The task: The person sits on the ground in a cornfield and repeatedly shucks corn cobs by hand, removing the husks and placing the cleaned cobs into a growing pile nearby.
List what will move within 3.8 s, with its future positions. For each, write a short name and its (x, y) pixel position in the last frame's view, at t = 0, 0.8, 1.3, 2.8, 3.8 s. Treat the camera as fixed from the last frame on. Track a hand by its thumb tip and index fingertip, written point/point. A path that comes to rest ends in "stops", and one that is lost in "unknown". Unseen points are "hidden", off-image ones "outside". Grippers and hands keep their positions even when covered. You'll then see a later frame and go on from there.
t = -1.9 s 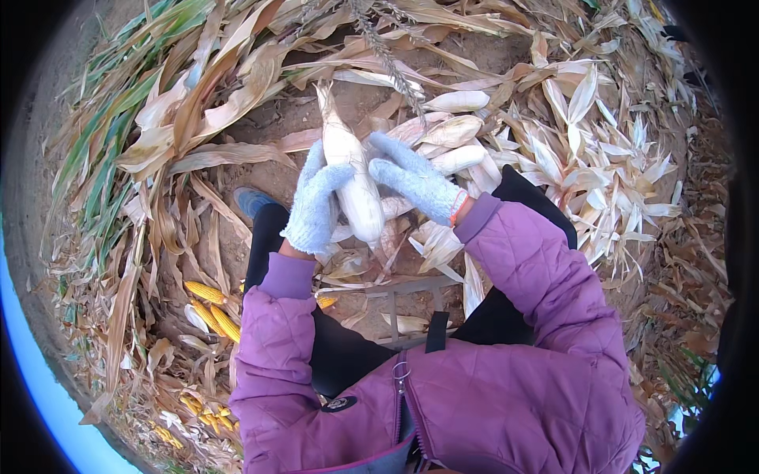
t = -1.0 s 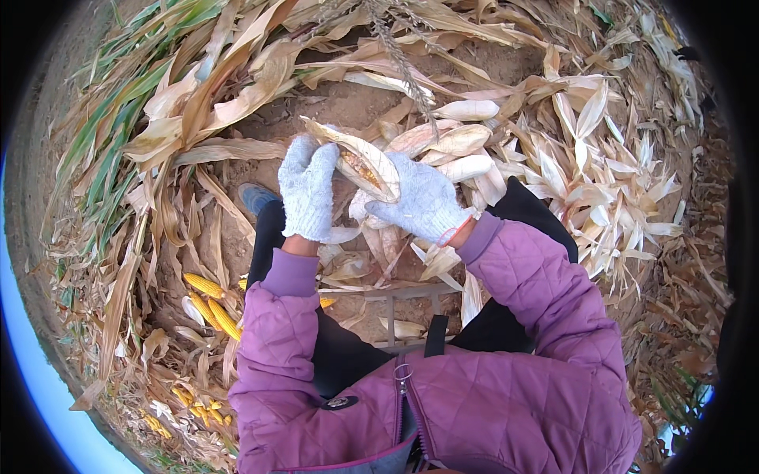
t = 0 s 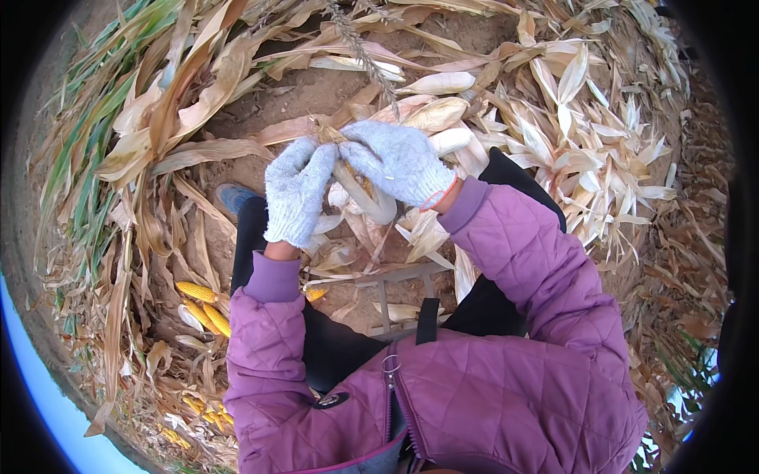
first-sized ear of corn with pale husk: (358, 180) (358, 175) (361, 169) (284, 158) (310, 163)
left hand: (332, 150)/(331, 160) (344, 154)/(339, 154) (350, 163)/(342, 158) (232, 128)/(257, 114) (265, 124)/(290, 115)
right hand: (350, 150)/(349, 137) (351, 154)/(356, 142) (364, 135)/(376, 131) (339, 185)/(313, 148) (327, 159)/(329, 149)

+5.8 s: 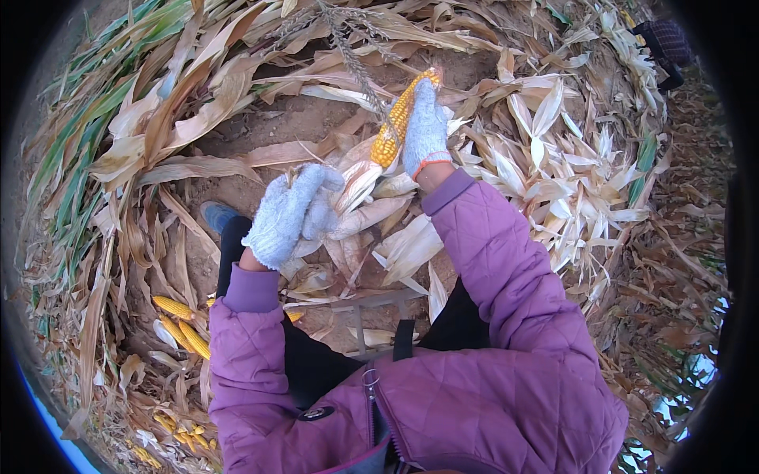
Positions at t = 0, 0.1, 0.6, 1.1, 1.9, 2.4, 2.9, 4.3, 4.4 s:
first-sized ear of corn with pale husk: (402, 117) (401, 115) (321, 179) (351, 189) (385, 208) (405, 218) (208, 292) hidden hidden
white corn husk bunch: (353, 186) (350, 172) (339, 109) (380, 124) (411, 95) (409, 90) hidden (532, 133) (532, 133)
left hand: (310, 166)/(336, 175) (350, 186)/(354, 195) (299, 160)/(315, 147) (373, 203)/(350, 159) (406, 212)/(395, 190) (412, 212)/(430, 214) (186, 285)/(199, 269) (342, 258)/(339, 226) (346, 249)/(344, 217)
right hand: (410, 90)/(394, 97) (423, 83)/(408, 84) (325, 212)/(317, 158) (362, 119)/(355, 120) (407, 98)/(393, 118) (425, 97)/(412, 99) (574, 83)/(559, 75) (396, 129)/(393, 127) (408, 125)/(405, 121)

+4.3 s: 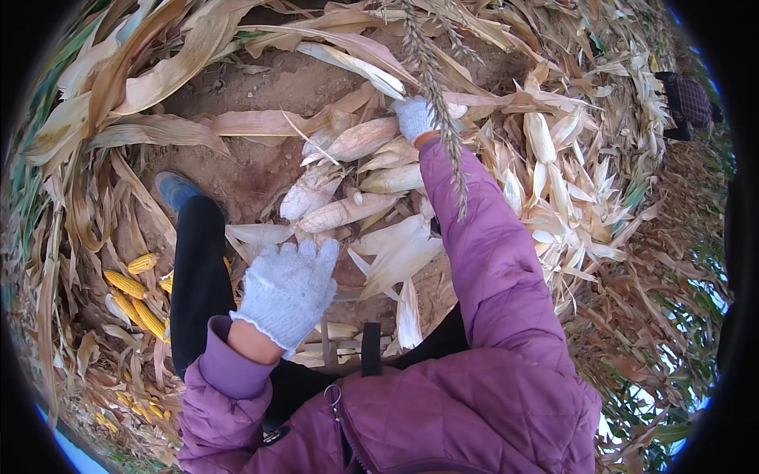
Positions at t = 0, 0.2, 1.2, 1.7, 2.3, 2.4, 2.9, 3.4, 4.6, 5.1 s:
large ear of corn with cream husk: (444, 110) (449, 112) (338, 199) (352, 202) (331, 236) (342, 220) (259, 229) (219, 222) (277, 191) (271, 202)
left hand: (328, 284)/(329, 243) (335, 275)/(338, 235) (367, 223)/(323, 155) (372, 222)/(337, 165) (365, 220)/(341, 164) (359, 201)/(330, 147) (213, 132)/(230, 133) (183, 120)/(208, 122) (235, 145)/(246, 121) (211, 138)/(229, 113)
right hand: (401, 111)/(397, 107) (419, 112)/(416, 106) (359, 160)/(359, 152) (365, 150)/(369, 141) (369, 108)/(352, 114) (364, 121)/(351, 115) (306, 273)/(313, 263) (302, 264)/(310, 233) (299, 241)/(328, 162) (301, 254)/(318, 174)

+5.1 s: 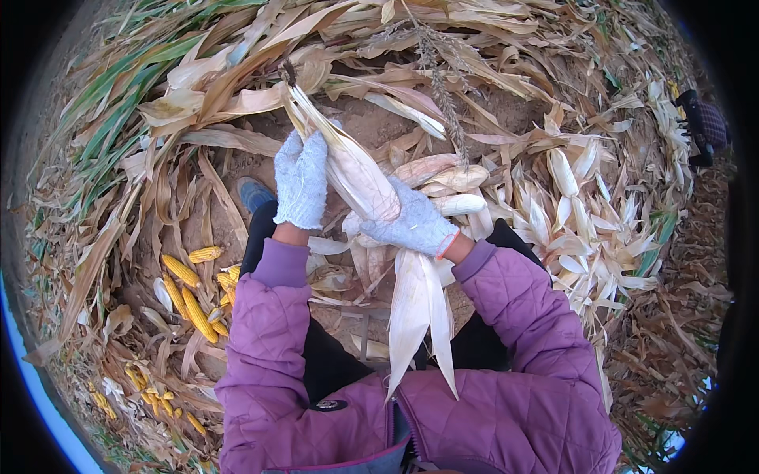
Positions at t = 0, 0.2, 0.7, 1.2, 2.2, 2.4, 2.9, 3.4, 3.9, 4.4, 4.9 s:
large ear of corn with cream husk: (355, 169) (359, 174) (388, 195) (456, 154) (390, 185) (391, 181) (393, 185) (382, 185) (363, 198) (299, 179) (352, 189)
pale corn husk with brown silk: hidden hidden hidden (392, 192) (381, 260) (377, 255) (377, 255) (387, 253) (400, 264) (356, 216) (395, 241)
left hand: (319, 132)/(328, 123) (316, 133)/(334, 125) (350, 148)/(358, 147) (260, 147)/(267, 142) (409, 212)/(392, 184) (405, 213)/(385, 184) (407, 218)/(388, 183) (400, 199)/(389, 173) (340, 154)/(352, 164) (230, 122)/(261, 133) (318, 127)/(344, 139)
right hand: (363, 229)/(380, 180) (365, 235)/(376, 188) (384, 175)/(389, 156) (525, 119)/(509, 118) (405, 157)/(402, 144) (409, 158)/(408, 149) (414, 159)/(414, 157) (413, 146)/(398, 143) (381, 187)/(373, 194) (401, 265)/(418, 258) (354, 228)/(370, 180)

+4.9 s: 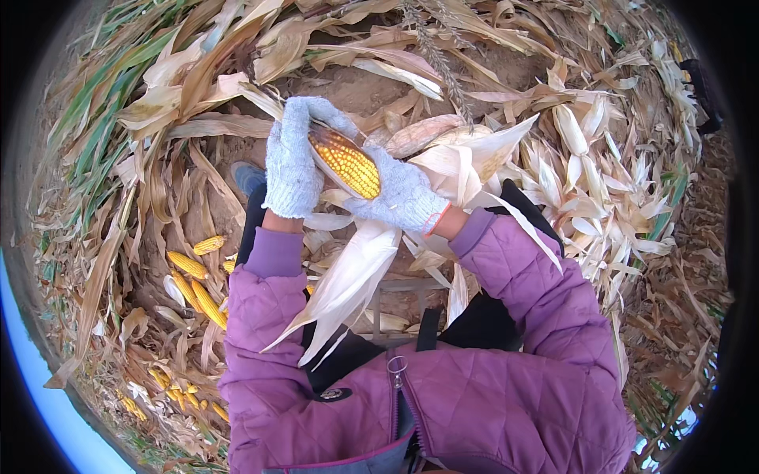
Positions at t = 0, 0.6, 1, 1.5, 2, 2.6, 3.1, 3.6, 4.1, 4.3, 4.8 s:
large ear of corn with cream husk: (344, 162) (353, 144) (348, 152) (404, 135) (487, 95) (435, 124) (398, 139) (344, 142) (188, 305) (261, 326) hidden
pale corn husk with brown silk: (397, 213) (409, 202) (412, 203) (376, 205) (329, 153) (173, 58) (156, 27) stops
left hand: (296, 100)/(328, 109) (306, 114)/(315, 111) (302, 112)/(315, 115) (299, 119)/(314, 119) (236, 122)/(248, 121) (31, 152)/(41, 130) (395, 189)/(375, 147) (334, 158)/(360, 150) (184, 305)/(197, 288) (251, 321)/(262, 313) (191, 306)/(194, 296)
right hand: (350, 203)/(364, 150) (362, 184)/(377, 140) (363, 190)/(374, 138) (396, 120)/(400, 117) (525, 72)/(513, 74) (448, 83)/(436, 89) (401, 115)/(387, 126) (396, 116)/(394, 112) (400, 184)/(400, 175) (408, 227)/(409, 215) (416, 267)/(407, 251)

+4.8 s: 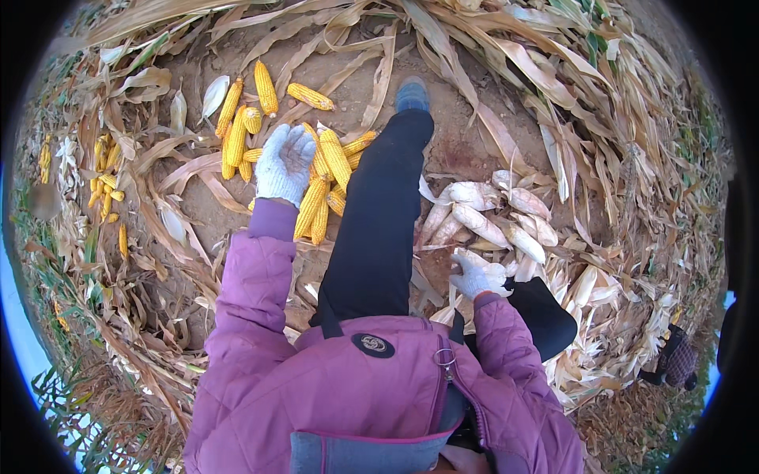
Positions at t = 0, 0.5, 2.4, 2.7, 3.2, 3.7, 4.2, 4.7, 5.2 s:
slender ear of corn with pinkish husk: (479, 224) (479, 224) (507, 155) (507, 159) (511, 146) (482, 112) (487, 130) (499, 152) (494, 158)
left hand: (277, 132)/(286, 127) (522, 127)/(527, 128) (544, 175)/(539, 153) (544, 182)/(538, 153) (542, 160)/(539, 145) (505, 82)/(504, 88) (532, 107)/(527, 103) (543, 116)/(544, 118) (524, 96)/(536, 115)
right hand: (451, 276)/(451, 259) (456, 256)/(462, 252) (579, 138)/(582, 127) (583, 142)/(575, 132) (588, 143)/(576, 133) (543, 158)/(527, 150) (484, 248)/(487, 243) (480, 190)/(524, 167) (477, 199)/(519, 175)

